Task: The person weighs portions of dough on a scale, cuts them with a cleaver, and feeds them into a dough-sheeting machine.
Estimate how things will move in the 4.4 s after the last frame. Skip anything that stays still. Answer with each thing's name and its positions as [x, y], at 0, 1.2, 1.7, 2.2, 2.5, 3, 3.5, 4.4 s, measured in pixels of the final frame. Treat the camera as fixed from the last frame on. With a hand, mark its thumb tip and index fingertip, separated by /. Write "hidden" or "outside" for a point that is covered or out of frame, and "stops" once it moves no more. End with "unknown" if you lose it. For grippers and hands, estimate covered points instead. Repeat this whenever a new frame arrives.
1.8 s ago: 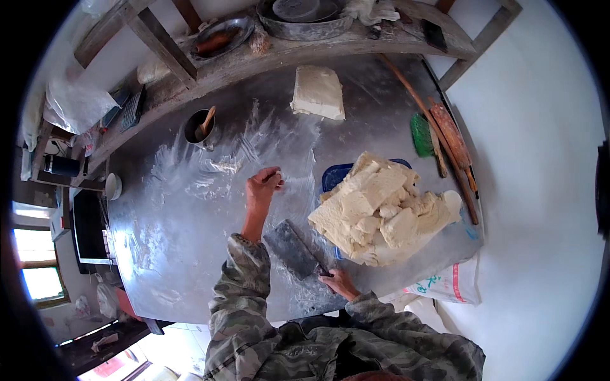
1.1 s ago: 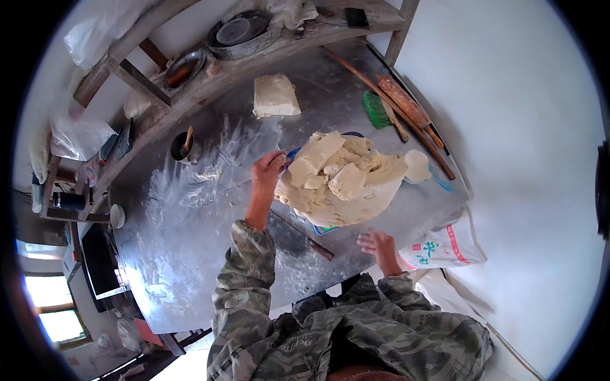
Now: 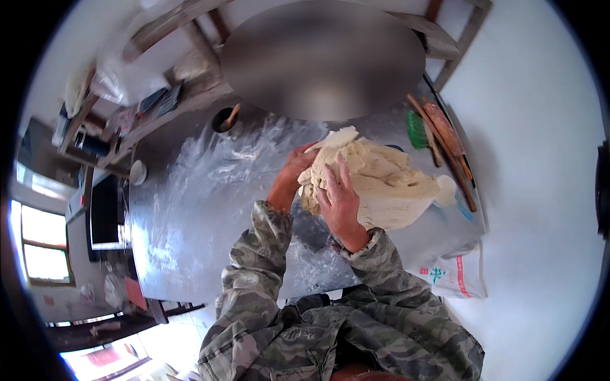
large dough slab: [393, 190] [393, 190] [389, 196] [399, 193] [358, 176] [266, 169] [270, 164] [266, 134]
bunch of cut dough pieces: [327, 164] [216, 231] stops
metal pot with brush: [228, 122] [228, 122] [228, 122] [228, 122] [228, 122] [228, 122] [228, 122] [209, 131]
left hand: [322, 152]/[328, 146] [349, 214]/[338, 175] [399, 206]/[403, 168] [403, 174]/[400, 148] [339, 159]/[330, 133] [246, 156]/[253, 153] [250, 172]/[245, 168] [218, 146]/[220, 153]
right hand: [322, 189]/[327, 165] [377, 233]/[377, 228] [407, 220]/[395, 217] [423, 214]/[420, 206] [392, 190]/[394, 174] [268, 167]/[270, 162] [258, 189]/[270, 169] [254, 144]/[260, 138]

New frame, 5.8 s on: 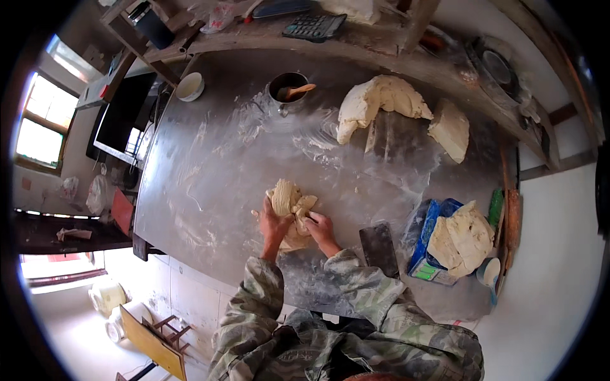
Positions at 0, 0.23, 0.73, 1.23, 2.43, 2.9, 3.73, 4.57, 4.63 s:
bunch of cut dough pieces: [292, 213] [319, 213] [379, 128] [360, 112] [366, 130] stops
left hand: [292, 216]/[270, 195] [320, 208]/[303, 190] [383, 134]/[361, 109] [376, 124]/[352, 104] [250, 213]/[245, 209] [334, 164]/[334, 170] [357, 169]/[354, 170] [381, 194]/[381, 191] [386, 198]/[385, 195]
right hand: [304, 218]/[307, 212] [334, 212]/[336, 207] [392, 139]/[393, 133] [371, 123]/[371, 119] [374, 283]/[375, 277] [368, 293]/[372, 284] [386, 305]/[389, 299] [405, 302]/[407, 296] [408, 301]/[410, 296]

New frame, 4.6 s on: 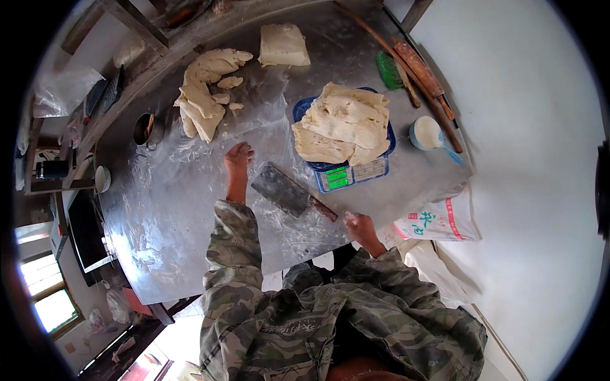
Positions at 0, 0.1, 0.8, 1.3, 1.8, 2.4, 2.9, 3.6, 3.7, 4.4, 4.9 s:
left hand: [246, 145]/[248, 143] [252, 146]/[253, 143] [280, 136]/[280, 135] [286, 131]/[286, 131] [296, 132]/[296, 132] [323, 130]/[305, 101] [328, 131]/[320, 100] [334, 125]/[318, 113] [333, 125]/[318, 116] [326, 137]/[325, 129] [312, 148]/[318, 143]
right hand: [345, 220]/[347, 213] [350, 217]/[352, 211] [392, 167]/[390, 161] [398, 141]/[393, 139] [397, 134]/[395, 131] [377, 136]/[387, 122] [339, 134]/[340, 101] [337, 127]/[335, 100] [336, 127]/[335, 100] [337, 123]/[335, 99] [339, 123]/[342, 100]

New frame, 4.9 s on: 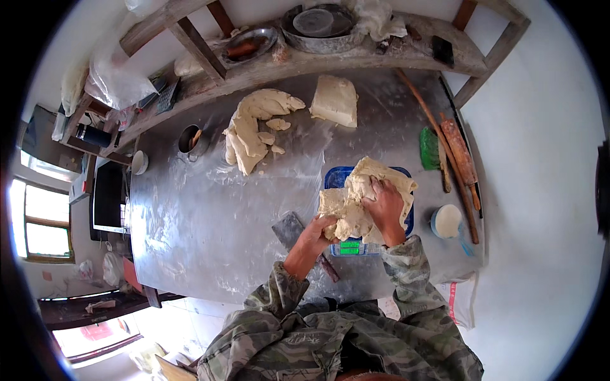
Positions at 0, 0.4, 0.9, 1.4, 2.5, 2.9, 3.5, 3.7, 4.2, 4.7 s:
small torn dough piece: [350, 222] [334, 216] [290, 183] [304, 141] [283, 132] stops
left hand: [332, 218]/[340, 213] [322, 215]/[328, 209] [278, 181]/[281, 173] [336, 202]/[328, 176] [290, 155]/[289, 144] [306, 194]/[301, 181] [348, 223]/[348, 193] [352, 217]/[348, 190] [350, 212]/[348, 193] [358, 208]/[371, 177]
right hand: [365, 199]/[373, 178] [361, 201]/[371, 178] [362, 202]/[371, 177] [362, 201]/[371, 177] [392, 242]/[401, 227] [389, 242]/[398, 228] [373, 232]/[382, 208] [371, 218]/[379, 191] stops

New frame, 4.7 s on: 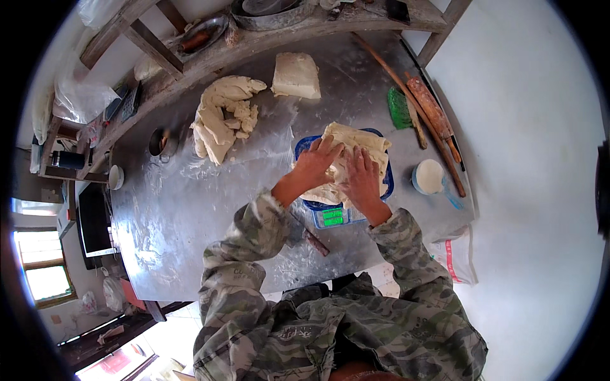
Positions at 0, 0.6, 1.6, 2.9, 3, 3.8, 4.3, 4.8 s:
small torn dough piece: hidden hidden [240, 154] [237, 128] stops
left hand: [331, 174]/[339, 140] [334, 167]/[333, 148] [237, 144]/[239, 139] [290, 188]/[284, 172] [291, 190]/[285, 175] [324, 189]/[318, 158] [341, 179]/[358, 149] [351, 169]/[347, 153]
right hand: [343, 183]/[348, 151] [341, 176]/[346, 146] [340, 172]/[347, 147] [366, 210]/[375, 191] [369, 216]/[377, 199] [359, 207]/[372, 179] [349, 186]/[362, 153] [352, 178]/[360, 152]

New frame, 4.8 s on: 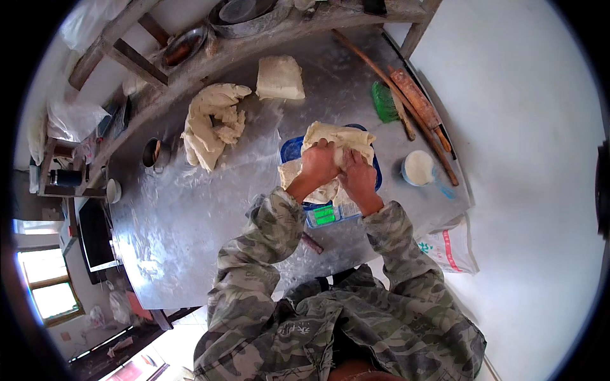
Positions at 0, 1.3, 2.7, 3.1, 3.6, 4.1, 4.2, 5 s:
layered lump of dough: [331, 162] [317, 171] [322, 173] [325, 172] stops
small torn dough piece: hidden [260, 175] [218, 126] stops
left hand: [338, 166]/[333, 151] [252, 168]/[256, 163] [264, 217]/[261, 213] [312, 241]/[309, 241] [304, 229]/[299, 220] [290, 223]/[281, 212] [286, 220]/[275, 208] [333, 187]/[336, 163]
right hand: [340, 175]/[346, 149] [335, 165]/[342, 150] [341, 175]/[349, 155] [373, 215]/[378, 208] [378, 205]/[382, 198] [372, 202]/[378, 189] [370, 203]/[377, 188] [349, 191]/[358, 162]

